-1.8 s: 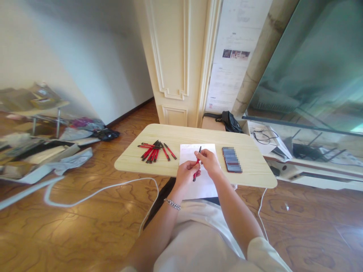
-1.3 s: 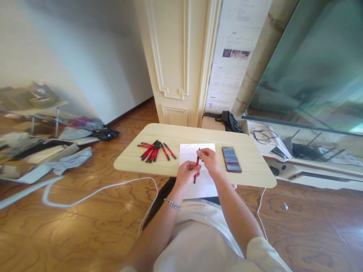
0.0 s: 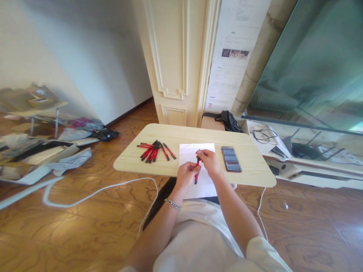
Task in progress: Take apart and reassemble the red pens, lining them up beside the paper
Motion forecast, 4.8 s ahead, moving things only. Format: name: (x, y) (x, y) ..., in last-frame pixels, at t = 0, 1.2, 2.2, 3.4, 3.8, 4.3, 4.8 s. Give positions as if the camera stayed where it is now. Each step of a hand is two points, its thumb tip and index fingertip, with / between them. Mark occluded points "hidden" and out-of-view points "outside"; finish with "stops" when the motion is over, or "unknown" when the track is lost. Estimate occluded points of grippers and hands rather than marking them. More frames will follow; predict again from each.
red pen with black grip: (197, 167) (197, 160) (215, 156) (212, 154) (202, 149) (201, 148) (199, 148)
left hand: (201, 167)/(200, 168) (200, 160)/(199, 159) (195, 163)/(194, 161) (193, 163)/(193, 159) stops
right hand: (199, 151)/(197, 155) (206, 152)/(202, 154) (227, 143)/(220, 147) (217, 141)/(212, 146) (204, 144)/(201, 148) (193, 149)/(193, 151) (192, 150)/(192, 151)

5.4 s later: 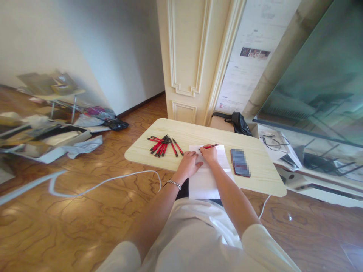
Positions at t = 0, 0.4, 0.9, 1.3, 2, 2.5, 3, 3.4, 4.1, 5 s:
red pen with black grip: (208, 147) (217, 147) (225, 150) (223, 150) (215, 150) (213, 161) (214, 160) (214, 160) (216, 162) (236, 138)
left hand: (203, 162)/(200, 157) (202, 162)/(200, 157) (202, 161)/(200, 157) (202, 161)/(200, 157) (203, 148)/(204, 146) (203, 145)/(202, 149) (207, 144)/(205, 149) (208, 145)/(206, 148) (209, 146)/(210, 147) (210, 156)/(209, 154)
right hand: (202, 149)/(202, 150) (215, 141)/(212, 144) (237, 143)/(225, 150) (234, 141)/(225, 142) (227, 147)/(225, 148) (213, 167)/(213, 163) (215, 163)/(214, 161) (214, 163)/(214, 163) (216, 163)/(213, 164) (233, 138)/(233, 141)

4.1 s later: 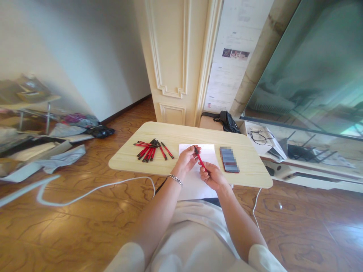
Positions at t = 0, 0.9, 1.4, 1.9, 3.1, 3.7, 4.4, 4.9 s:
red pen with black grip: (202, 162) (222, 137) (221, 140) (220, 141) hidden (220, 141) stops
red pen barrel: (167, 150) (167, 150) (167, 150) (167, 150) (167, 150) (167, 150) (169, 146) (192, 160)
left hand: (196, 147)/(198, 148) (198, 156)/(198, 155) (193, 158)/(193, 157) (192, 158)/(193, 157) (181, 159)/(182, 158) (166, 151)/(166, 153) (172, 149)/(170, 149) (194, 162)/(190, 164)
right hand: (204, 164)/(201, 164) (221, 137)/(221, 140) (221, 139)/(223, 140) (220, 139)/(224, 139) (205, 136)/(205, 137) (174, 150)/(174, 152) (202, 163)/(201, 161) (199, 165)/(200, 161)

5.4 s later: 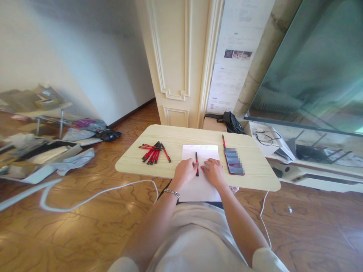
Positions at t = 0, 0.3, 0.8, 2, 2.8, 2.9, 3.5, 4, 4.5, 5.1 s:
red pen barrel: (197, 164) (197, 164) (197, 165) (199, 163) (200, 172) (200, 172) (200, 173) stops
left hand: (198, 163)/(194, 168) (192, 164)/(191, 169) (191, 164)/(191, 169) (203, 162)/(203, 170) stops
right hand: (203, 166)/(204, 164) (207, 164)/(206, 162) (197, 159)/(200, 161) unknown

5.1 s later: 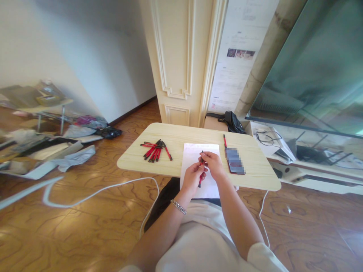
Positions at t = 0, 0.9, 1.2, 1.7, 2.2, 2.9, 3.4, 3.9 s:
red pen barrel: (201, 174) (200, 178) (193, 180) (192, 179) (195, 180) stops
black pen grip tip: hidden (204, 148) (198, 151) (193, 158) stops
thin pen ink refill: hidden (203, 159) (194, 159) (195, 158) (196, 158) (199, 157) (201, 157) (203, 159)
small pen spring: hidden hidden hidden hidden (197, 150) (197, 159) stops
left hand: (205, 166)/(206, 167) (205, 167)/(206, 165) (197, 168)/(198, 166) (195, 166)/(195, 164) (198, 168)/(199, 166) stops
right hand: (202, 154)/(200, 156) (205, 146)/(203, 147) (198, 148)/(198, 150) (194, 153)/(195, 156) (198, 151)/(198, 156) (199, 156)/(202, 159) (201, 155)/(200, 158) (204, 158)/(205, 161)

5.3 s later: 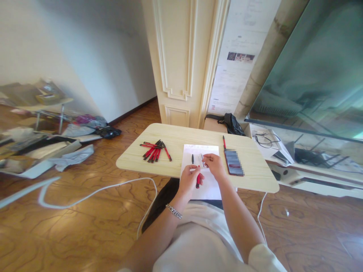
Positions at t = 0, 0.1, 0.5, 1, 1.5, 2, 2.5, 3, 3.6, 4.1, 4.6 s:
red pen barrel: (198, 179) (197, 179) (197, 176) (201, 171) (211, 160) (211, 161) (211, 161) (211, 159) (201, 164) (197, 164) (197, 164)
left hand: (202, 166)/(199, 168) (200, 166)/(198, 166) (199, 164)/(200, 167) (202, 162)/(202, 163) (199, 164)/(198, 165) (195, 164)/(195, 166) (196, 165)/(196, 167) (199, 164)/(198, 164) (204, 163)/(201, 161) (200, 163)/(198, 163) (201, 164)/(199, 162)
right hand: (204, 158)/(203, 157) (206, 157)/(204, 158) (207, 156)/(206, 157) (202, 170)/(201, 168) (211, 159)/(212, 158) (217, 158)/(215, 159) (211, 155)/(213, 157) (210, 153)/(211, 157) (202, 159)/(200, 159) (206, 159)/(206, 158) (206, 157)/(206, 156)

